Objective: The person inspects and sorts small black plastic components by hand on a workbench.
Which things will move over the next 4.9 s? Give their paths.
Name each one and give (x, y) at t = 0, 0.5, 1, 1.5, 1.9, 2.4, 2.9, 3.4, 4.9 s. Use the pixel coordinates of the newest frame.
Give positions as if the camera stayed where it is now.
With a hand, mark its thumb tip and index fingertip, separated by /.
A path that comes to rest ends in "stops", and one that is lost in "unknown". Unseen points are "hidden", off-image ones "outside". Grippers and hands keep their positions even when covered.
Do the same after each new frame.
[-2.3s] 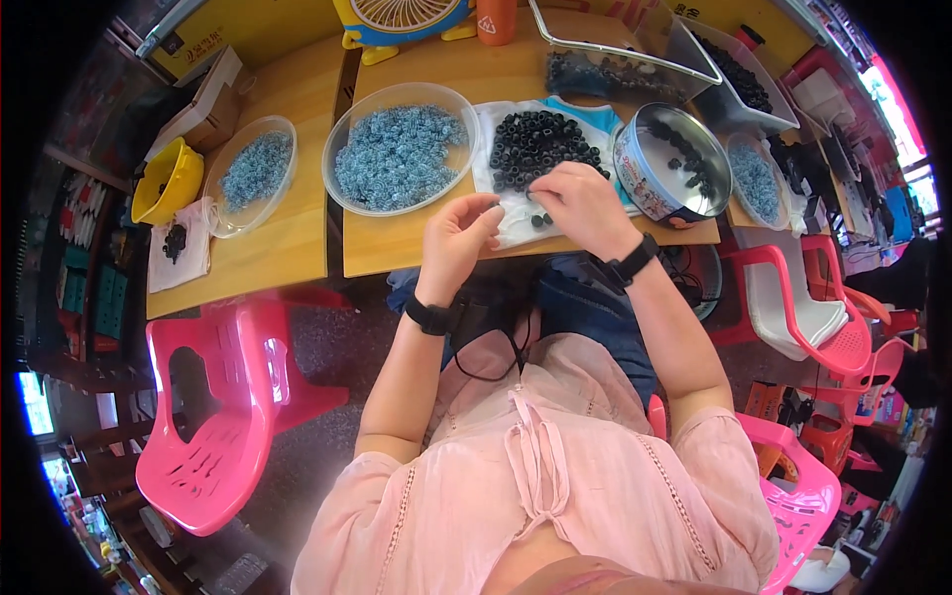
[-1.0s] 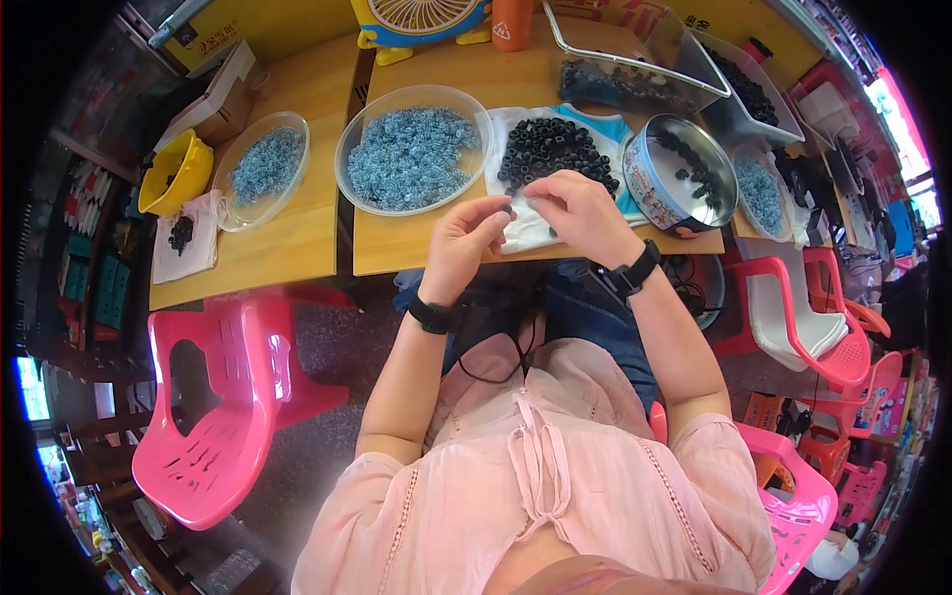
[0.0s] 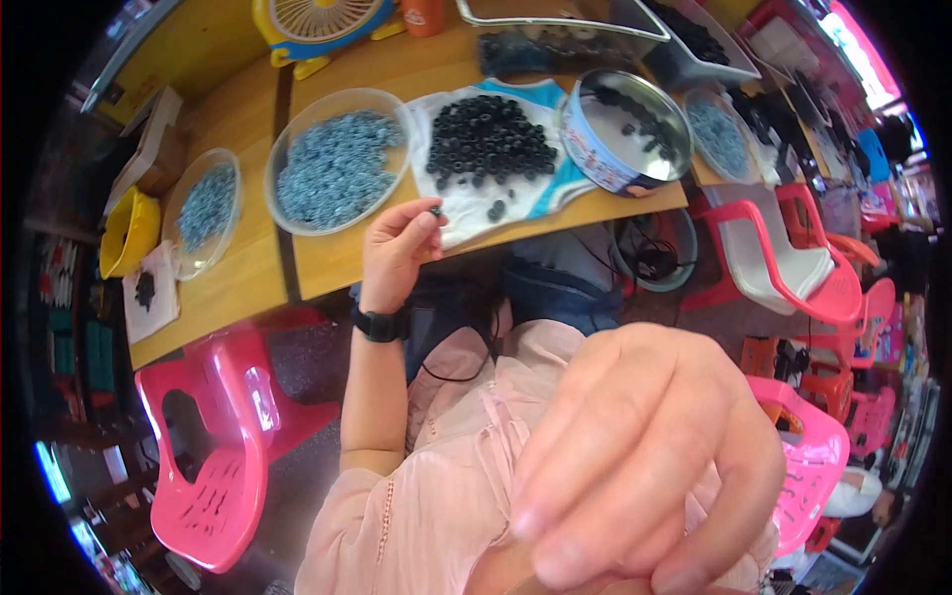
small black plastic ring: (436, 211) (438, 207) (438, 207) (439, 208) (443, 207) (451, 211) (462, 214) (474, 218) (484, 240)
right hand: (660, 561)/(662, 560) (685, 573)/(682, 574) outside/(660, 594) (655, 381)/(665, 391) (681, 257)/(694, 254) (528, 190)/(524, 184) (507, 201)/(505, 197) (497, 213)/(482, 203) (499, 229)/(478, 234)

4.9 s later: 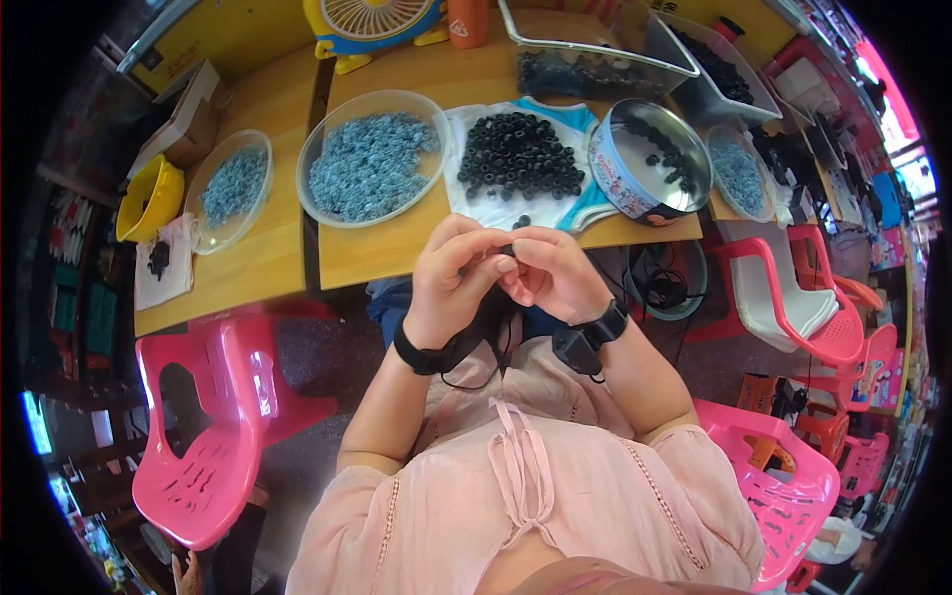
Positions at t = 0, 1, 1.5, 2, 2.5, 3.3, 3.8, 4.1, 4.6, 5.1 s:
left hand: (506, 260)/(507, 242) (480, 223)/(478, 215) (484, 231)/(482, 224) (486, 234)/(486, 226) (482, 231)/(481, 225) (453, 221)/(456, 220) (443, 195)/(444, 195) (459, 193)/(458, 192) (467, 207)/(465, 209) (471, 221)/(468, 219)
right hand: (521, 242)/(501, 245) (767, 158)/(789, 111) unknown

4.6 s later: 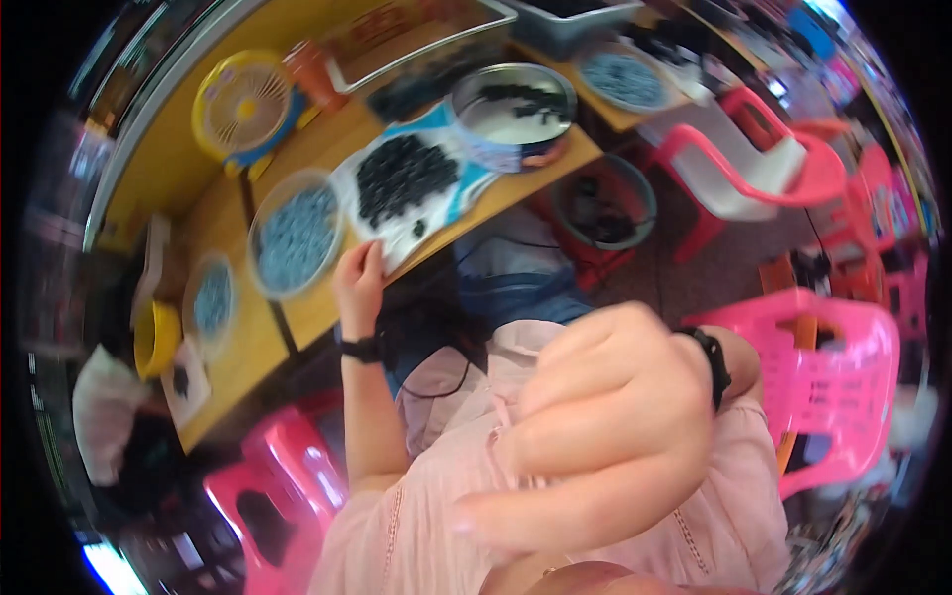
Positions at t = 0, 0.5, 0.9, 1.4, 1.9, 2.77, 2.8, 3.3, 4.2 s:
small black plastic ring: hidden hidden hidden (345, 227) (360, 244) stops
left hand: (375, 247)/(378, 249) (379, 257)/(379, 255) (378, 253)/(380, 251) (362, 248)/(375, 244) stops
right hand: (521, 514)/(496, 499) (370, 335)/(340, 329) (386, 167)/(371, 167) (363, 219)/(341, 211) (367, 242)/(339, 234) (361, 157)/(361, 155) (361, 169)/(360, 167) (342, 204)/(345, 202) (326, 211)/(331, 205)

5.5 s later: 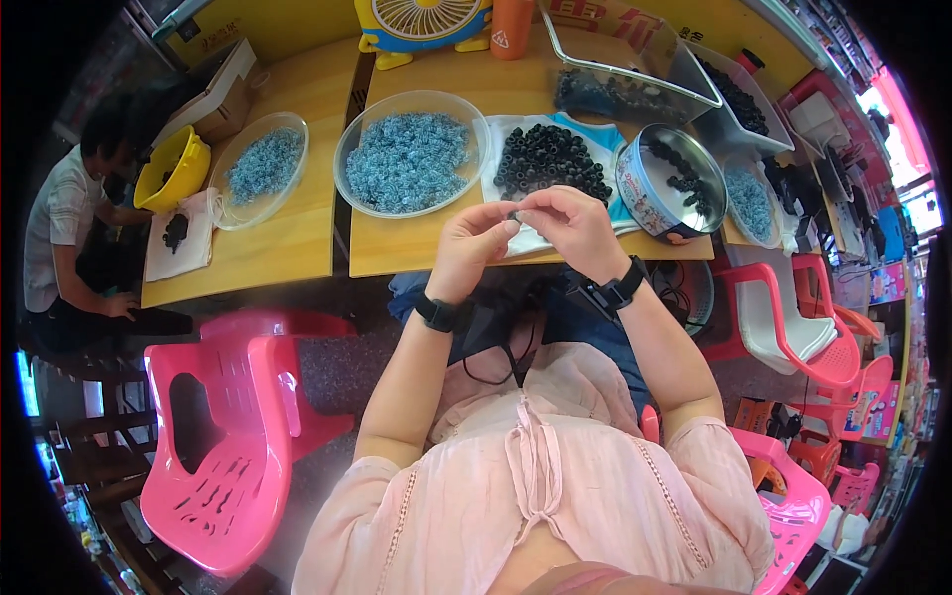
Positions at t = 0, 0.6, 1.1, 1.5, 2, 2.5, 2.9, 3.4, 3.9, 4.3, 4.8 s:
small black plastic ring: (513, 217) (499, 202) (502, 202) (504, 203) (517, 210) (534, 228) (545, 238) (558, 271) (556, 255) hidden hidden
left hand: (513, 223)/(517, 209) (491, 208)/(497, 194) (493, 208)/(500, 191) (498, 209)/(502, 194) (513, 223)/(514, 204) (530, 245)/(530, 216) (544, 255)/(543, 224) (560, 284)/(560, 255) (552, 266)/(553, 239) (521, 220)/(521, 213) (509, 214)/(518, 211)
right hand: (529, 217)/(528, 207) (528, 196)/(518, 181) (523, 209)/(520, 210) (525, 206)/(524, 204) (535, 210)/(527, 203) (552, 234)/(544, 217) (565, 243)/(559, 229) (578, 269)/(549, 259) (580, 247)/(567, 246) (695, 190)/(698, 174) (539, 128)/(533, 123)

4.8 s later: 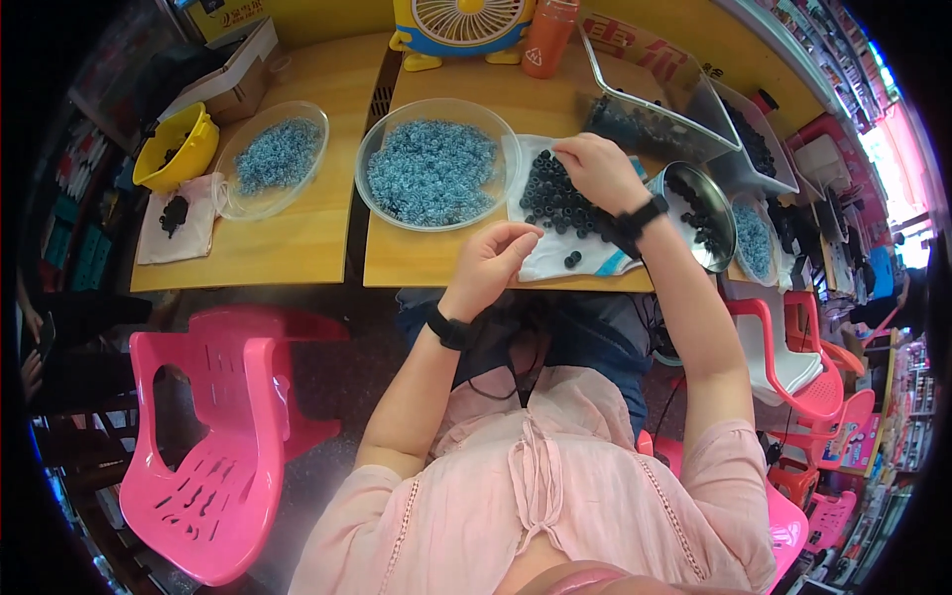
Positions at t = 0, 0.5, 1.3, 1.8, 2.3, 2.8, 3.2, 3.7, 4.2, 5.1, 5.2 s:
small black plastic ring: hidden (556, 148) (526, 225) (527, 234) (524, 234) (524, 238) (516, 226) (524, 231) (537, 238) (550, 247) (549, 247)
left hand: (532, 238)/(540, 235) (531, 237)/(539, 232) (519, 228)/(523, 223) (529, 241)/(528, 228) (525, 240)/(527, 227) (519, 241)/(527, 229) (509, 231)/(517, 218) (518, 236)/(524, 222) (532, 245)/(540, 231) (547, 260)/(553, 237) (546, 259)/(550, 237)
right hand: (567, 154)/(560, 148) (555, 156)/(551, 146) (528, 181)/(521, 174) (507, 165)/(505, 159) (541, 229)/(538, 220) (542, 240)/(537, 228) (562, 208)/(553, 198) (555, 221)/(553, 215) (553, 240)/(547, 234) (570, 244)/(562, 249) (568, 244)/(560, 250)

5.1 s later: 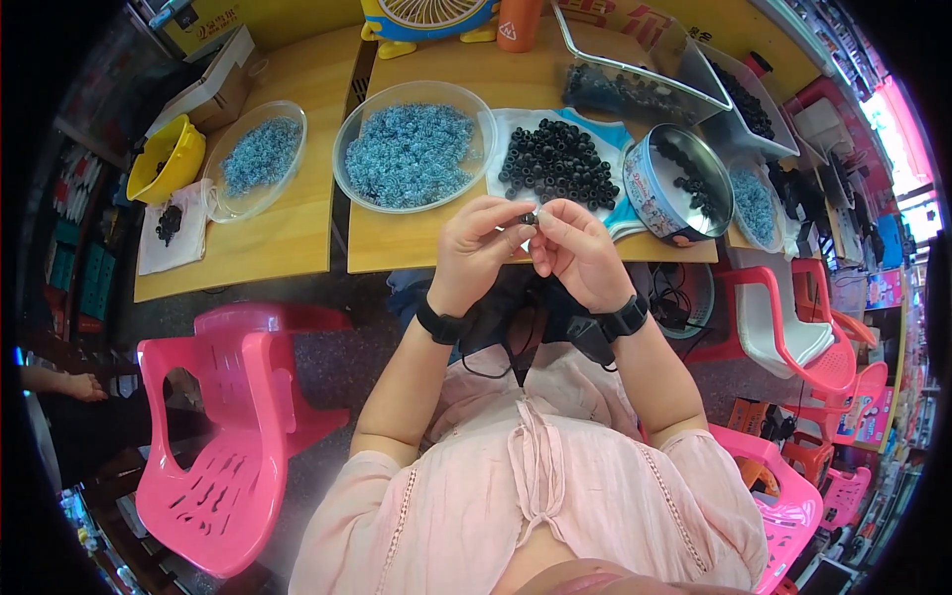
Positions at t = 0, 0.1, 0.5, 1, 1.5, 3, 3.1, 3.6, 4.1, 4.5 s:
small black plastic ring: (530, 219) (529, 219) (528, 220) (539, 241) hidden hidden hidden hidden hidden hidden
small black plastic ring: hidden hidden hidden hidden hidden (501, 200) (507, 201) (502, 207) (514, 213) (550, 248)
left hand: (528, 232)/(532, 208) (527, 232)/(530, 209) (526, 235)/(528, 210) (541, 261)/(544, 232) (528, 228)/(533, 209) (497, 207)/(505, 196) (501, 207)/(505, 195) (503, 213)/(503, 196) (510, 221)/(519, 204) (542, 249)/(557, 239)
right hand: (550, 214)/(543, 220) (548, 214)/(541, 221) (544, 219)/(543, 224) (553, 231)/(532, 238) (648, 195)/(631, 197) (508, 178)/(498, 170) (498, 151)/(493, 148) (482, 153)/(484, 144) (532, 216)/(527, 205) (568, 251)/(562, 238)

